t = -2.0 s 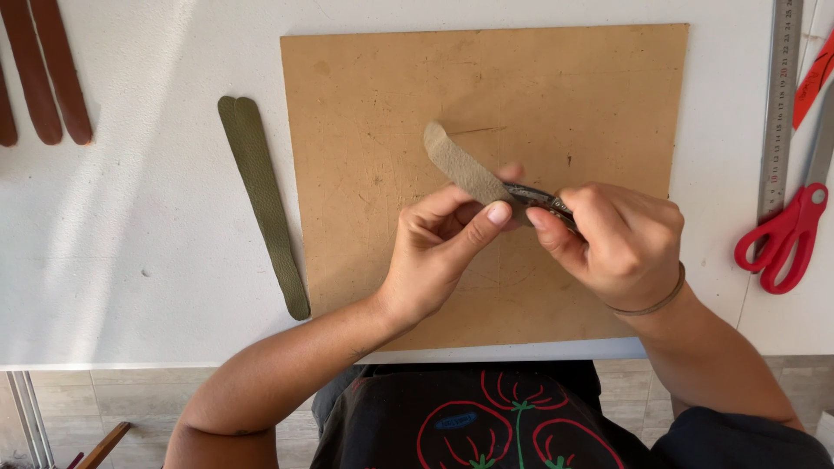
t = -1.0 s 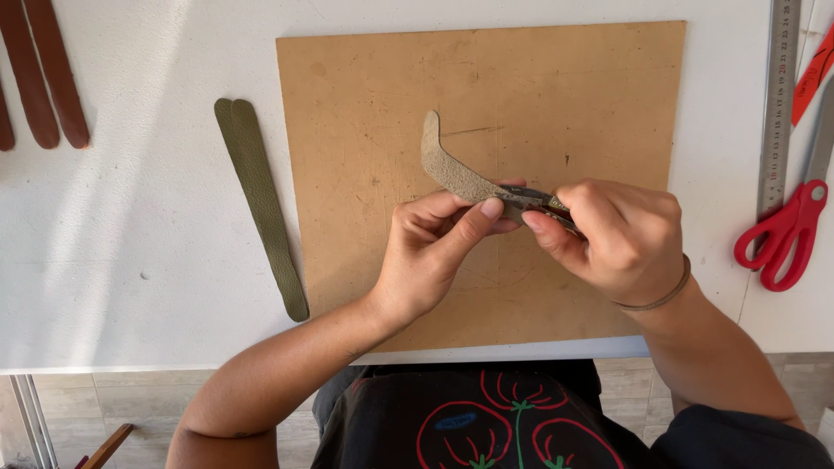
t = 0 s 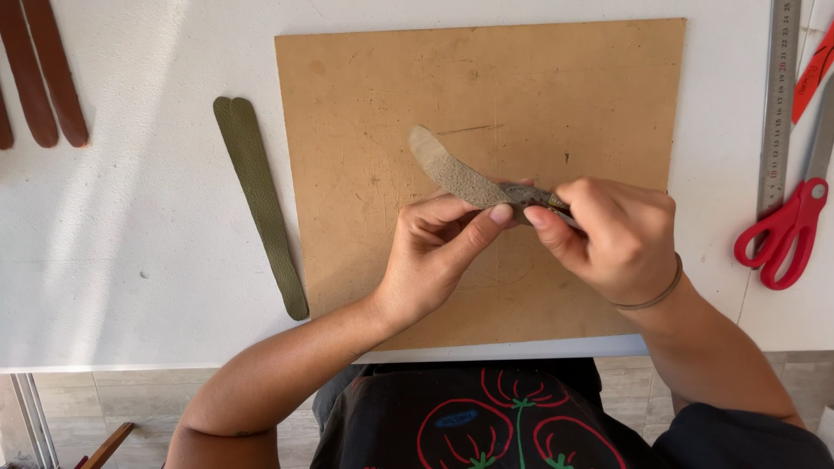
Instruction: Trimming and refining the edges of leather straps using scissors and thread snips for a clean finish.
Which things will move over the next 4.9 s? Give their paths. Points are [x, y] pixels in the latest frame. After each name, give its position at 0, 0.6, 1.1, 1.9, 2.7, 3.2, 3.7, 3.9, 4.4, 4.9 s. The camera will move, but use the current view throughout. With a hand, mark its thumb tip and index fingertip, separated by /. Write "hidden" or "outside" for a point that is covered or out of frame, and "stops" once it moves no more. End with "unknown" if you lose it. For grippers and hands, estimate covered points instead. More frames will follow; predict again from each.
metal thread snips: [545, 201] [562, 191] [549, 201] [546, 198] [569, 186] [558, 190] [546, 200] stops
left hand: [507, 215]/[525, 204] [487, 199]/[491, 199] [493, 205]/[496, 206] [498, 211]/[501, 211] [505, 217]/[509, 198] [484, 196]/[491, 194] [488, 200]/[500, 200] [489, 204]/[501, 202] [492, 203]/[504, 199] [496, 208]/[508, 199]
right hand: [537, 207]/[567, 208] [554, 210]/[575, 191] [545, 213]/[579, 206] [537, 211]/[576, 208] [536, 220]/[570, 185] [551, 205]/[569, 194] [543, 207]/[571, 209] stops

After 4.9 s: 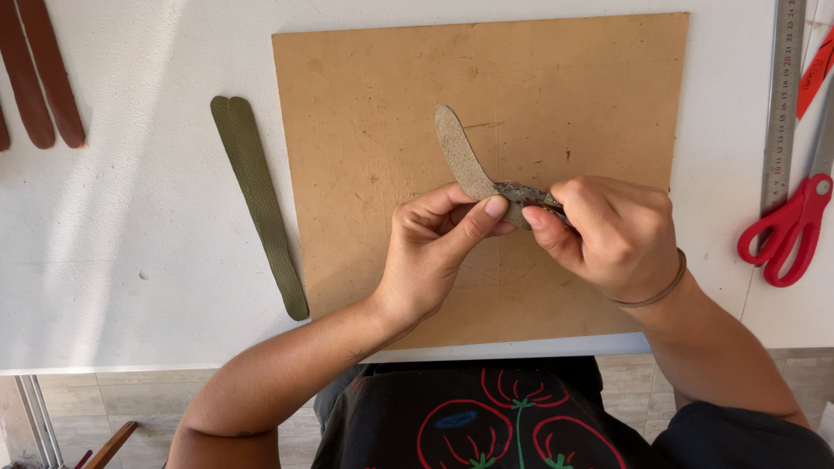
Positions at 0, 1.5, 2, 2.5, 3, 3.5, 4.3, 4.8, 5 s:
left hand: [496, 207]/[509, 198] [495, 205]/[497, 195] [493, 194]/[487, 197] [494, 192]/[488, 203] [492, 197]/[489, 202] [499, 200]/[497, 203] stops

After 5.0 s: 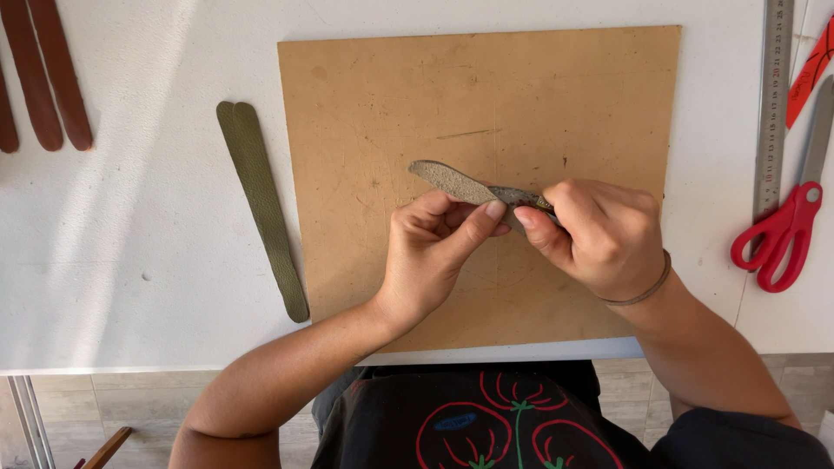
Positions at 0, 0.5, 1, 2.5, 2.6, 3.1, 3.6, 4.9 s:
green leather strap with beige suede back: [485, 195] [502, 206] [502, 205] [509, 211] [509, 212] [514, 197] [514, 197] [517, 219]
metal thread snips: [534, 202] [541, 197] [545, 194] [536, 198] [537, 197] [562, 179] [559, 182] [543, 203]
left hand: [498, 211]/[498, 205] [495, 198]/[496, 213] [475, 187]/[499, 191] [494, 195]/[510, 194] [495, 196]/[512, 194] [490, 194]/[500, 214] [471, 179]/[492, 202] [492, 206]/[511, 216]
right hand: [524, 215]/[555, 210] [534, 210]/[562, 210] [539, 204]/[571, 209] [528, 211]/[564, 212] [530, 210]/[564, 215] [522, 204]/[552, 179] [551, 203]/[561, 178] [543, 214]/[568, 211]

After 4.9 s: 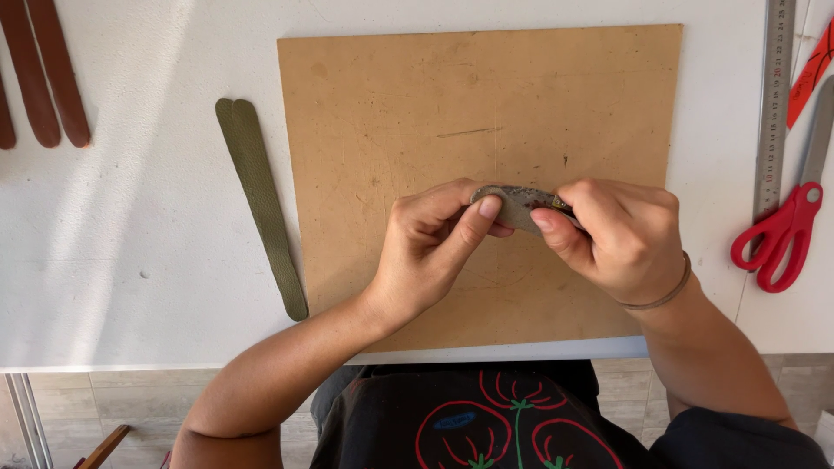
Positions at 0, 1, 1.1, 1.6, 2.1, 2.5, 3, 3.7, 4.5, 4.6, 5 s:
green leather strap with beige suede back: [519, 218] [517, 219] [516, 220] [516, 229] [514, 232] [512, 236] [496, 261] [486, 262] [440, 197] [442, 197] [440, 216]
metal thread snips: [545, 202] [544, 202] [543, 202] [541, 205] [541, 205] [538, 206] [535, 211] [557, 203] [551, 184] [544, 185] [538, 197]
left hand: [494, 205]/[512, 215] [491, 205]/[509, 202] [493, 207]/[511, 202] [492, 209]/[509, 209] [493, 207]/[508, 216] [493, 210]/[506, 213] [488, 219]/[502, 223] [490, 220]/[511, 216] [482, 185]/[484, 174] [479, 188]/[486, 174] [484, 199]/[489, 196]
right hand: [545, 213]/[569, 210] [546, 212]/[572, 210] [543, 213]/[572, 211] [541, 216]/[573, 213] [540, 219]/[572, 214] [539, 221]/[569, 213] [535, 226]/[573, 223] [528, 237]/[563, 201] [543, 198]/[553, 185] [539, 195]/[555, 192] [532, 205]/[551, 206]

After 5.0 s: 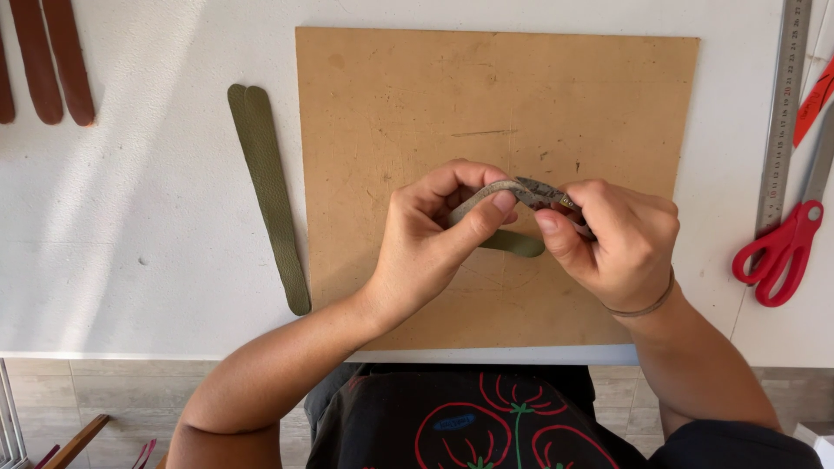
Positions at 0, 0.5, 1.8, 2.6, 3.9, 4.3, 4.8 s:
green leather strap with beige suede back: [459, 214] [459, 216] [458, 222] [454, 218] [500, 162] [478, 155] [460, 165]
metal thread snips: [554, 199] [553, 203] [551, 211] [554, 211] [613, 164] [594, 185] [563, 199]
left hand: [505, 198]/[509, 196] [505, 203]/[511, 198] [508, 211]/[511, 214] [509, 207]/[512, 208] [480, 180]/[441, 153] [527, 213]/[525, 208] [510, 203]/[501, 180]
right hand: [550, 207]/[566, 210] [548, 216]/[569, 215] [552, 220]/[584, 219] [553, 226]/[584, 220] [574, 162]/[579, 180] [554, 184]/[552, 192] [559, 210]/[582, 207]

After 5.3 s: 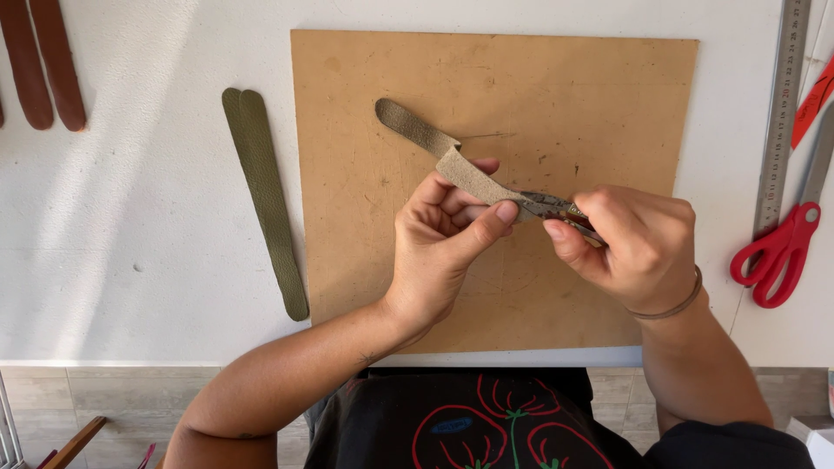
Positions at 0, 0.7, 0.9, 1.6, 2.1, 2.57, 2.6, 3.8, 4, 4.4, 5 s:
left hand: [508, 213]/[494, 170] [506, 208]/[492, 169] [508, 210]/[494, 165] [507, 210]/[494, 158] [511, 218]/[498, 161] [518, 227]/[485, 138] [519, 228]/[487, 139] [504, 216]/[490, 175] [506, 215]/[486, 185] [509, 217]/[491, 183] [508, 221]/[483, 192]
right hand: [559, 218]/[585, 218] [547, 213]/[579, 220] [549, 217]/[580, 221] [548, 215]/[580, 221] [548, 222]/[578, 226] [550, 227]/[575, 212] [547, 229]/[574, 211] [556, 221]/[582, 222] [554, 218]/[580, 224] [556, 218]/[582, 225] [548, 221]/[577, 227]

